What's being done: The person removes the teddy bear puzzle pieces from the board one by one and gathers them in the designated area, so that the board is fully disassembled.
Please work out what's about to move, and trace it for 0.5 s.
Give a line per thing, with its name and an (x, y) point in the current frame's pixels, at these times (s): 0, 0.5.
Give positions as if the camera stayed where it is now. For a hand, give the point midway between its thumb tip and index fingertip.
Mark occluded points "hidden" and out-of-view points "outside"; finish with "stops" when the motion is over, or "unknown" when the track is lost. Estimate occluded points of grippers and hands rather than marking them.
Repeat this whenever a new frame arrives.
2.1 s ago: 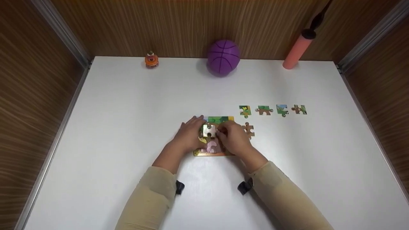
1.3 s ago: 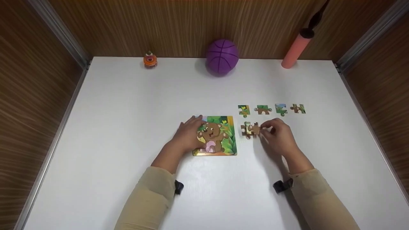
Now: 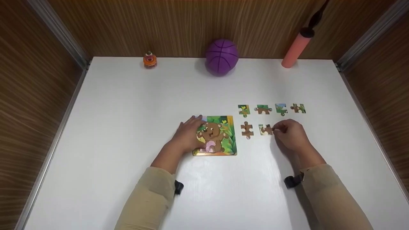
right hand: (279, 128) (268, 126)

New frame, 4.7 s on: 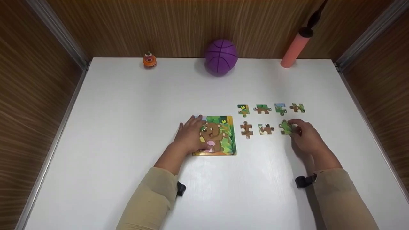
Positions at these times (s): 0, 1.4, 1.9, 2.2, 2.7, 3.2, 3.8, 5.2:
pink and brown edge puzzle piece: (215, 147) (215, 147) (215, 147) (215, 147) (214, 147) (215, 147) (215, 147) (289, 127)
right hand: (294, 126) (260, 128) (229, 140) (221, 144) (221, 145) (221, 144) (221, 145) (298, 123)

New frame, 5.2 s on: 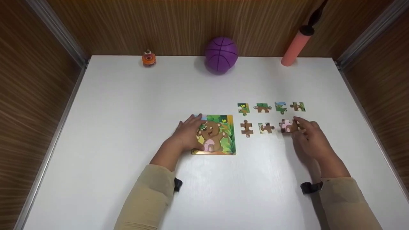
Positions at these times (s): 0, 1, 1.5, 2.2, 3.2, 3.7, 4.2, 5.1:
pink and brown edge puzzle piece: (289, 126) (304, 126) stops
right hand: (299, 122) (312, 121) (313, 123) (281, 124) (215, 142) (211, 143) stops

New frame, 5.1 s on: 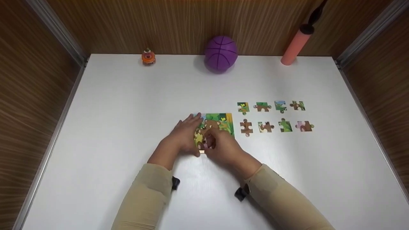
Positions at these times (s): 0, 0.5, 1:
yellow-green and pink corner puzzle piece: (201, 141) (208, 141) (226, 145)
right hand: (210, 143) (216, 142) (234, 146)

